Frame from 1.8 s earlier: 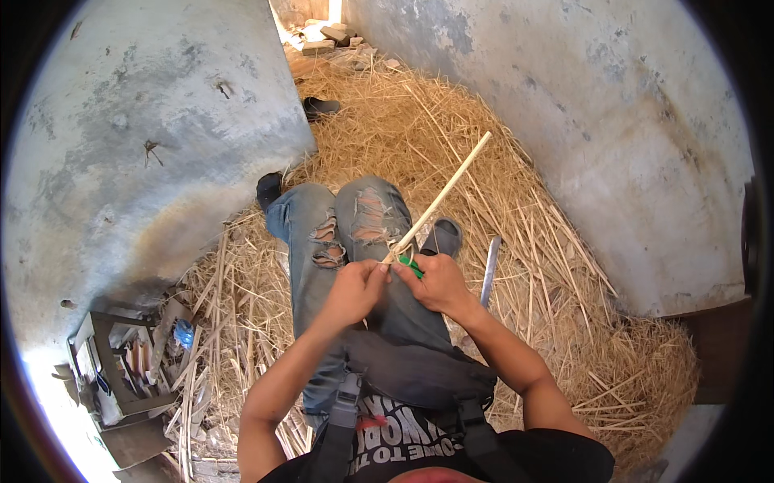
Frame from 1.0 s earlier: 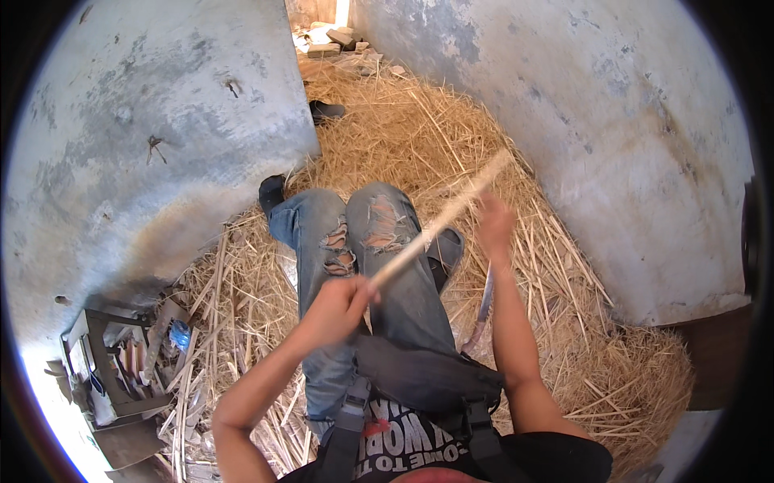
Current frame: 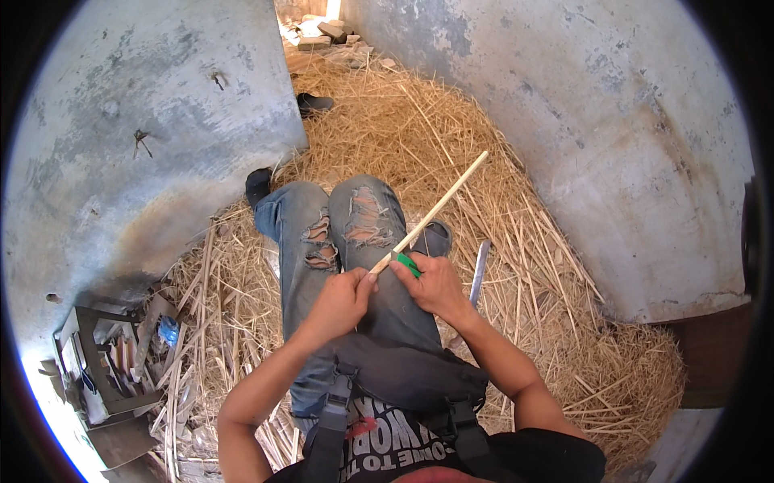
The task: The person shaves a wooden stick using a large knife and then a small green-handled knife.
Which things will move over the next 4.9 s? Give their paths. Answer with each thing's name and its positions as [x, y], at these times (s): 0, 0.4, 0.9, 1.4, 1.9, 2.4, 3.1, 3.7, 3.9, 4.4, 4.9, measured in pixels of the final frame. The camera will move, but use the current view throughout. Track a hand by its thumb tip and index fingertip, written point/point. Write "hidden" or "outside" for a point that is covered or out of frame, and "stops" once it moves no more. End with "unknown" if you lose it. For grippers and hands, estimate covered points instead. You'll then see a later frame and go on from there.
thin pale wooden stick: [392, 255] [376, 279] [390, 256] [379, 273] [376, 266] [374, 261] [357, 258] [344, 288] [360, 276] [356, 282] [350, 280]
small green-handled knife: [409, 263] [418, 260] [430, 257] [424, 253] [418, 250] [439, 216] [430, 209] [427, 236] [426, 248] [440, 230] [451, 228]
left hand: [373, 275]/[371, 289] [356, 297]/[354, 311] [381, 267]/[378, 288] [358, 289]/[355, 309] [359, 285]/[352, 300] [356, 284]/[348, 295] [340, 283]/[331, 289] [319, 317]/[312, 323] [333, 305]/[326, 313] [334, 304]/[328, 314] [326, 301]/[319, 322]
right hand: [394, 265]/[414, 274] [515, 197]/[509, 220] [417, 255]/[426, 268] [457, 206]/[461, 227] [410, 243]/[423, 258] [423, 216]/[438, 233] [420, 201]/[435, 214] [491, 191]/[493, 217] [414, 245]/[426, 260] [437, 231]/[442, 247] [444, 220]/[445, 239]

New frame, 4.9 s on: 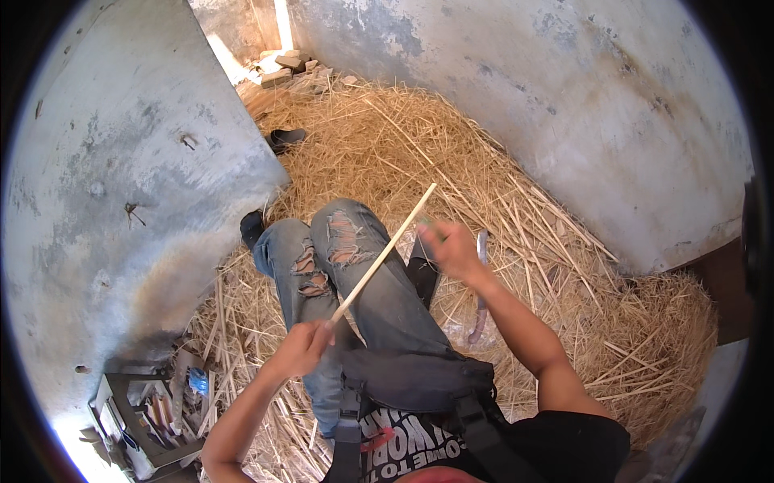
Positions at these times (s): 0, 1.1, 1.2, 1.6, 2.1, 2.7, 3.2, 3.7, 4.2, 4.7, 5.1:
thin pale wooden stick: [348, 301] [347, 296] [348, 297] [351, 289] [360, 281] [367, 273] [352, 288] [364, 275] [366, 271] [370, 265] [376, 263]
small green-handled knife: [434, 231] [452, 262] [456, 263] [446, 254] [426, 256] [400, 259] hidden hidden hidden hidden [424, 246]
left hand: [329, 325]/[328, 345] [323, 319]/[325, 331] [323, 320]/[325, 331] [327, 313]/[329, 325] [343, 298]/[344, 314] [356, 289]/[348, 303] [313, 342]/[309, 331] [314, 345]/[320, 321] [320, 336]/[328, 309] [335, 316]/[342, 296] [334, 318]/[341, 294]
right hand: [424, 225]/[432, 242] [447, 232]/[439, 257] [455, 233]/[444, 255] [427, 220]/[433, 241] [403, 239]/[411, 254] [394, 249]/[405, 264] [419, 220]/[430, 236] [412, 223]/[421, 243] [396, 242]/[407, 256] [401, 233]/[413, 252] [403, 245]/[416, 267]

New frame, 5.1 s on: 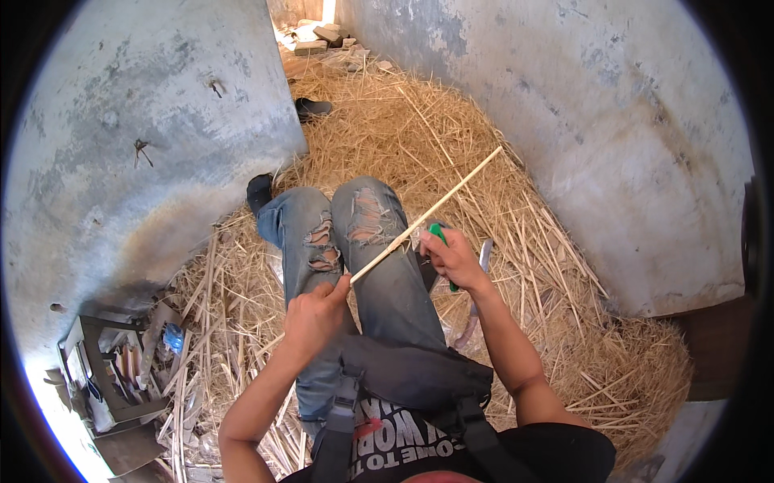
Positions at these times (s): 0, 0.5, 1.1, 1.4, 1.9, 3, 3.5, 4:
small green-handled knife: [441, 242] [403, 282] hidden hidden hidden [435, 240] stops
right hand: [421, 236]/[429, 261] [390, 273]/[399, 275] [424, 218]/[423, 236] [417, 224]/[422, 242] [425, 218]/[431, 242] [415, 240]/[423, 253] [410, 235]/[415, 256] [414, 237]/[421, 247]

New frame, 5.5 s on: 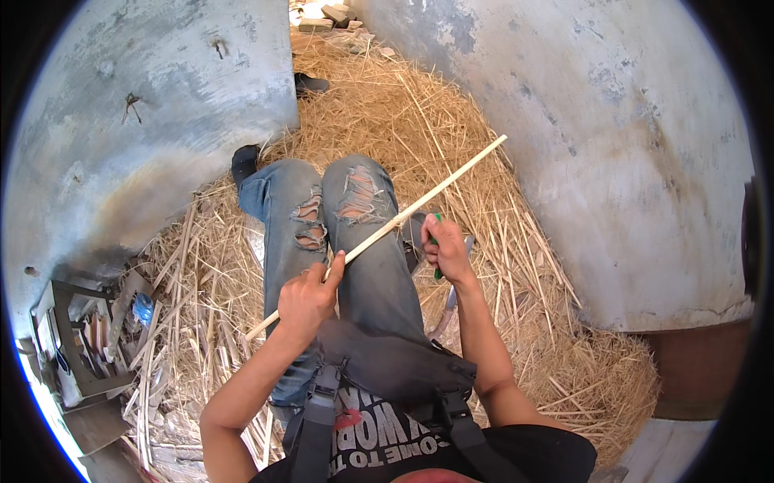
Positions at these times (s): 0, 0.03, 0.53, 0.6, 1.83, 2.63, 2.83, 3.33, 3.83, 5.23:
thin pale wooden stick: [380, 233] [381, 232] [379, 233] [380, 232] [378, 230] [377, 233] [377, 233] [374, 232] [372, 234] [342, 263]
small green-handled knife: [437, 237] [439, 231] [412, 286] [416, 284] hidden [439, 251] [469, 214] [442, 208] [410, 220] hidden
left hand: [326, 278]/[340, 252] [327, 278]/[342, 252] [327, 279]/[342, 253] [328, 278]/[342, 253] [336, 271]/[336, 256] [337, 270]/[340, 258] [336, 271]/[341, 257] [336, 270]/[338, 259] [325, 280]/[331, 261] [270, 317]/[276, 303]
right hand: [423, 218]/[423, 245] [422, 218]/[422, 242] [394, 291]/[401, 292] [398, 288]/[403, 291] [430, 196]/[426, 220] [437, 218]/[439, 253] [476, 196]/[457, 217] [420, 206]/[430, 221] [408, 210]/[418, 218] [475, 195]/[466, 215]

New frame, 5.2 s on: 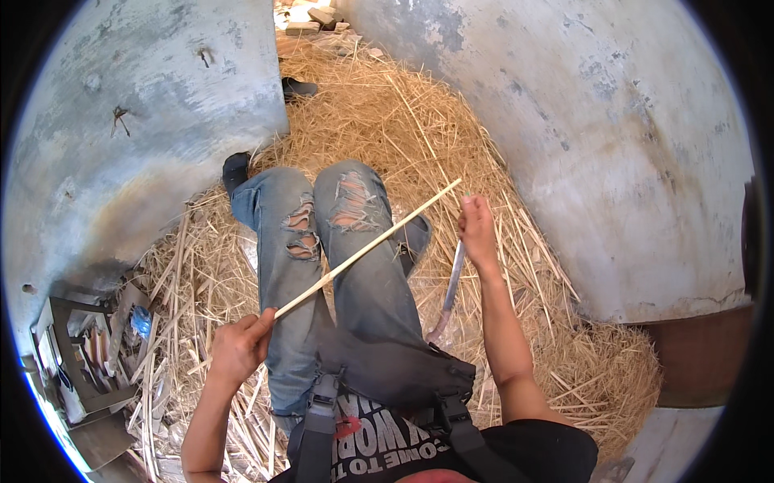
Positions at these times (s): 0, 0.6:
right hand: [470, 196]/[461, 216] [453, 193]/[448, 208]

